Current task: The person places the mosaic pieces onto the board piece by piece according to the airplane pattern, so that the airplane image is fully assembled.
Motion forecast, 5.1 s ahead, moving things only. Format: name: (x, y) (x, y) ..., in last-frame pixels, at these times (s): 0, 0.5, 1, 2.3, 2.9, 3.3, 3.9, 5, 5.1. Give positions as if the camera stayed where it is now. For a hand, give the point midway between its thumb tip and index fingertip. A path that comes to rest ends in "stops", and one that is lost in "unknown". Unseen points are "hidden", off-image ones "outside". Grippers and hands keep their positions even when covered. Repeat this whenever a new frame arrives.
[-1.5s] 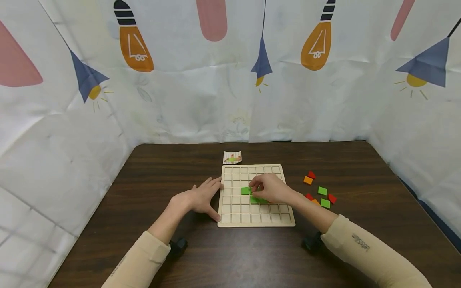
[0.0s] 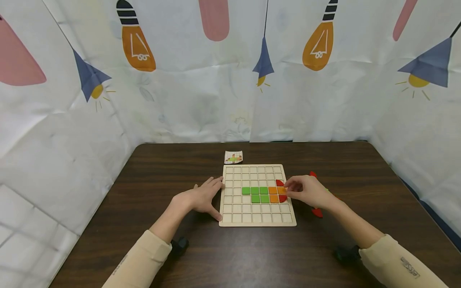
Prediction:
green square tile: (324, 191) (324, 191) (324, 191) (324, 189) (306, 184) (289, 185) (270, 190) (251, 196) (250, 196)
right hand: (281, 193) (302, 189) (315, 188) (320, 193) (304, 187) (286, 187) (267, 192) (245, 198) (245, 198)

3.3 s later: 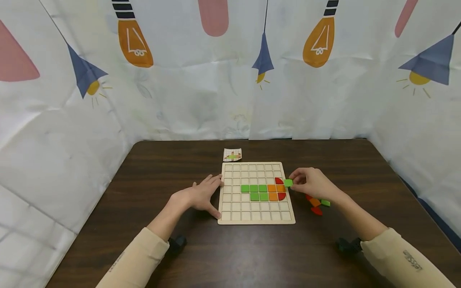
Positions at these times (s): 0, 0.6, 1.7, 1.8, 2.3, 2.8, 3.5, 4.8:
green square tile: (288, 183) (269, 188) (250, 194) (249, 194) (247, 195) stops
right hand: (285, 185) (266, 191) (244, 197) (244, 197) (241, 198) (241, 198) (268, 196) (317, 205)

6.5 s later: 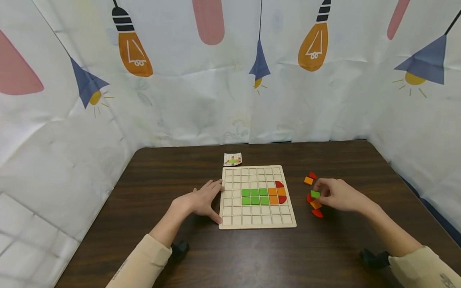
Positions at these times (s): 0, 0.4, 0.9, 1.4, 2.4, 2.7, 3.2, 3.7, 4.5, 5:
green square tile: (315, 194) (303, 192) (289, 191) (277, 192) (253, 197) (245, 198) (239, 199) stops
right hand: (310, 198) (299, 196) (286, 194) (272, 194) (247, 199) (239, 201) (232, 203) (230, 204) (239, 202) (259, 194)

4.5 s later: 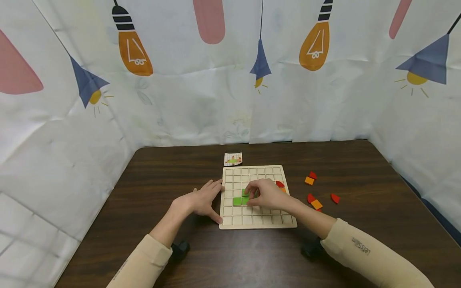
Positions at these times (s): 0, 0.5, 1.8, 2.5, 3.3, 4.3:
right hand: (239, 202) (259, 194) (302, 174) (307, 176) (310, 175) (312, 172)

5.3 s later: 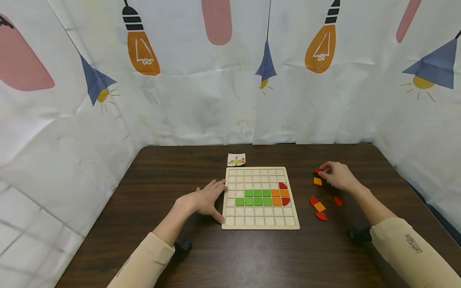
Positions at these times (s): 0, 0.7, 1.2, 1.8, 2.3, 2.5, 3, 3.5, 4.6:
red quarter-circle tile: (318, 171) (307, 171) (293, 174) (275, 180) (260, 185) (253, 188) (242, 191) stops
right hand: (314, 173) (302, 173) (288, 176) (270, 183) (254, 188) (247, 191) (235, 195) (234, 195) (238, 195)

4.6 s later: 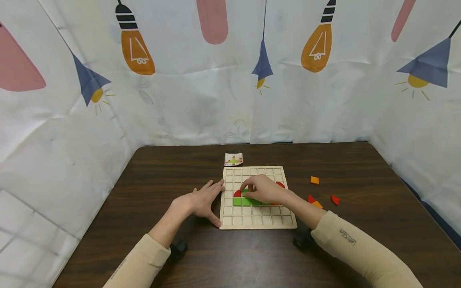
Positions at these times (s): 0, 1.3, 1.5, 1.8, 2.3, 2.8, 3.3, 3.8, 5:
red quarter-circle tile: (335, 200) (335, 200) (335, 200) (335, 200) (334, 198) (332, 201) (324, 199) (322, 197) (293, 189)
right hand: (236, 195) (292, 189) (303, 188) (315, 192) (330, 201) (327, 202) (321, 203) (319, 201) (291, 191)

